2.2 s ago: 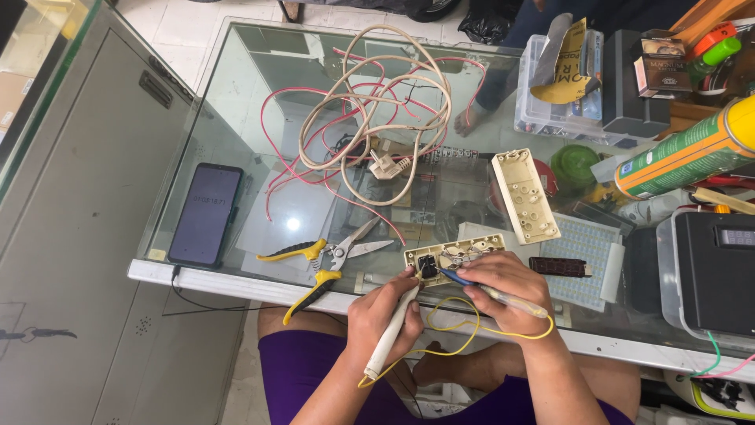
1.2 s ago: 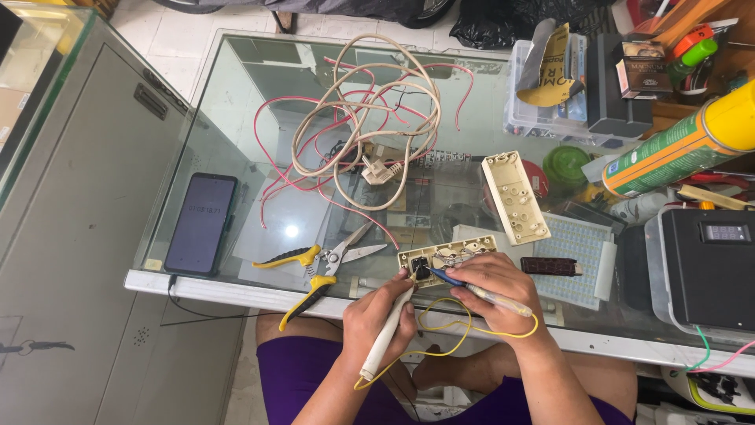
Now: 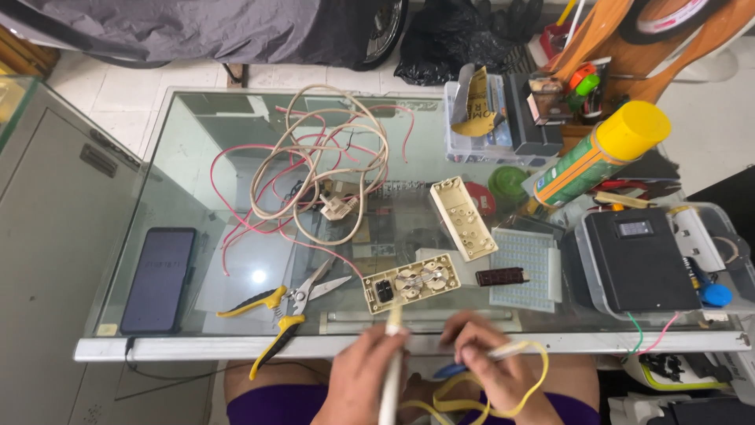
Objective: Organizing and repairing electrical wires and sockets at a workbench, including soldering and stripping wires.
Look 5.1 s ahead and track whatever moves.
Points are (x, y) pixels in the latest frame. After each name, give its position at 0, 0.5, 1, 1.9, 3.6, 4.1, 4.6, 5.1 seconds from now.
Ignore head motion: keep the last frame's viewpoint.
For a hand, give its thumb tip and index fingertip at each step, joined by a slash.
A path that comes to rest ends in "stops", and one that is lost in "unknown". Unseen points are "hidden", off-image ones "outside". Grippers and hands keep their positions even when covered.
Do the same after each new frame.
white test probe with yellow lead: (392, 372) (562, 338) (546, 237) stops
blue-tipped test probe with yellow lead: (478, 359) (583, 352) (564, 315) (537, 259) stops
yellow-handled snips: (293, 303) (293, 303) (293, 303) (293, 303) (293, 303) (293, 303) (293, 303) (245, 274)
left hand: (406, 365)/(407, 335) (429, 384)/(456, 338) outside/(469, 383) (408, 356)/(410, 333) unknown
right hand: (466, 353)/(455, 361) (555, 336)/(547, 334) (535, 235)/(553, 232) (540, 291)/(536, 271) (423, 382)/(445, 404) unknown

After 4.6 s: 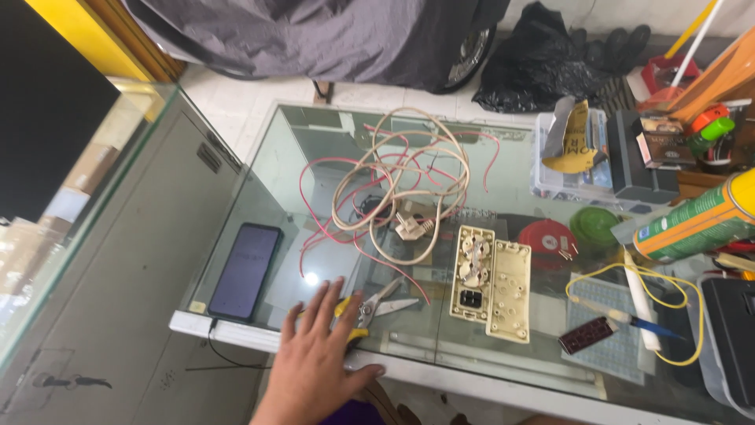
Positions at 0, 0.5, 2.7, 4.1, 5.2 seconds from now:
yellow-handled snips: (360, 314) (320, 277) (294, 170) (445, 185) (434, 198)
length of red wire: (365, 251) (365, 251) (365, 251) (495, 203) (514, 199)
left hand: (381, 372)/(359, 293) (326, 306)/(317, 267) (315, 183)/(266, 168) (471, 206)/(463, 182) (467, 216)/(461, 202)
right hand: (25, 164)/(32, 185) (252, 126)/(248, 132) (427, 388)/(430, 360) (513, 218)/(505, 208) (514, 207)/(500, 207)

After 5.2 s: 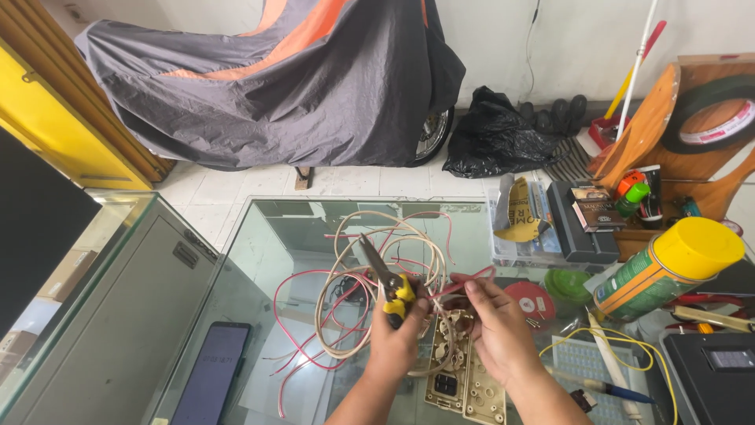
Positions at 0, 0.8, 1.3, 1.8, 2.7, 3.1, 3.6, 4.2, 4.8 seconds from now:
yellow-handled snips: (392, 287) (414, 339) (421, 335) (416, 334) (409, 331) (410, 331) (409, 332) (408, 329) (398, 329)
length of red wire: (468, 279) (495, 265) (492, 267) (491, 272) (494, 273) (493, 271) (491, 268) (494, 269) (495, 277)
left hand: (424, 301)/(418, 288) (399, 380)/(398, 333) (407, 375)/(407, 328) (400, 371)/(401, 327) (379, 372)/(390, 323) (382, 372)/(392, 326) (385, 373)/(395, 327) (381, 367)/(393, 326) (360, 355)/(374, 329)
right hand: (468, 288)/(457, 288) (499, 277)/(490, 281) (493, 280)/(485, 287) (492, 280)/(482, 288) (498, 277)/(490, 286) (496, 277)/(489, 284) (485, 283)/(481, 281) (483, 284)/(480, 280) (482, 287)/(481, 290)

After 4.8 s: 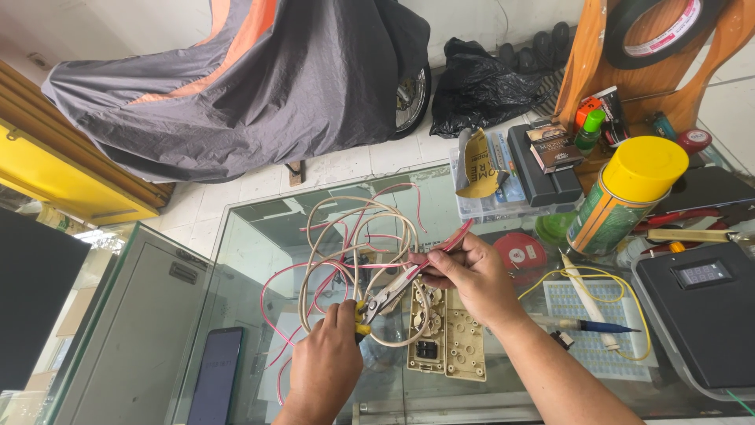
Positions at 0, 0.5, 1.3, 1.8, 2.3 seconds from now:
yellow-handled snips: (373, 307) (370, 309) (374, 310) (374, 309) (375, 331)
left hand: (340, 338)/(349, 312) (338, 334)/(348, 320) (344, 348)/(353, 318) (341, 348)/(352, 325) (361, 370)/(355, 334)

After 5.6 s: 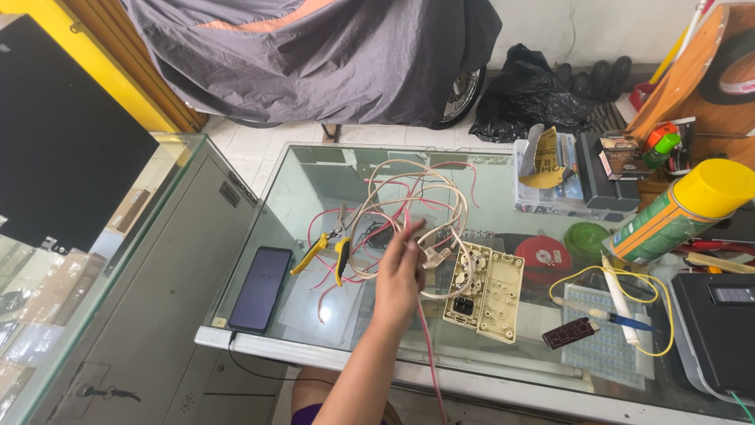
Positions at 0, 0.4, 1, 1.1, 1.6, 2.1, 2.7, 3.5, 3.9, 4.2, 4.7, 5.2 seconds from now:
yellow-handled snips: (337, 236) (337, 236) (337, 236) (337, 236) (341, 240) (321, 242) (417, 324) (463, 268) (470, 269) stops
length of red wire: (421, 309) (445, 322) (509, 346) (537, 345) (636, 252) (610, 145) (572, 229) (587, 184) (576, 183) stops
left hand: (413, 243)/(425, 222) (449, 311)/(466, 307) (440, 318)/(451, 325) (371, 282)/(369, 267) (356, 254)/(322, 243) (306, 247)/(331, 247) (413, 375)/(437, 322) (453, 305)/(444, 275) (457, 303)/(448, 267) (458, 302)/(450, 265) (454, 297)/(448, 262) (454, 296)/(447, 264)

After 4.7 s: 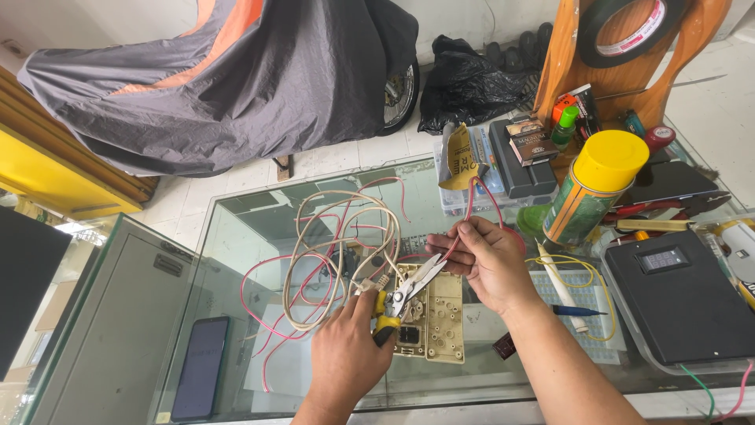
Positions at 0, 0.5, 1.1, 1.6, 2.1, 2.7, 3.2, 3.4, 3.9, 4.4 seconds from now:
yellow-handled snips: (396, 300) (397, 297) (390, 295) (387, 294) (384, 295) (380, 295) (380, 291) stops
length of red wire: (473, 189) (477, 187) (497, 190) (495, 193) (491, 191) (482, 195) (492, 202) stops
left hand: (391, 335)/(376, 299) (391, 333)/(377, 301) (363, 333)/(368, 294) (368, 331)/(365, 297) (363, 331)/(361, 306) (359, 331)/(356, 288) (356, 323)/(358, 289) (349, 317)/(356, 289) (348, 320)/(355, 288) (341, 306)/(347, 287)
right hand: (462, 226)/(453, 235) (459, 227)/(451, 233) (451, 234)/(451, 239) (447, 236)/(446, 243) (445, 237)/(440, 240) (443, 243)/(446, 238) (446, 243)/(449, 243) stops

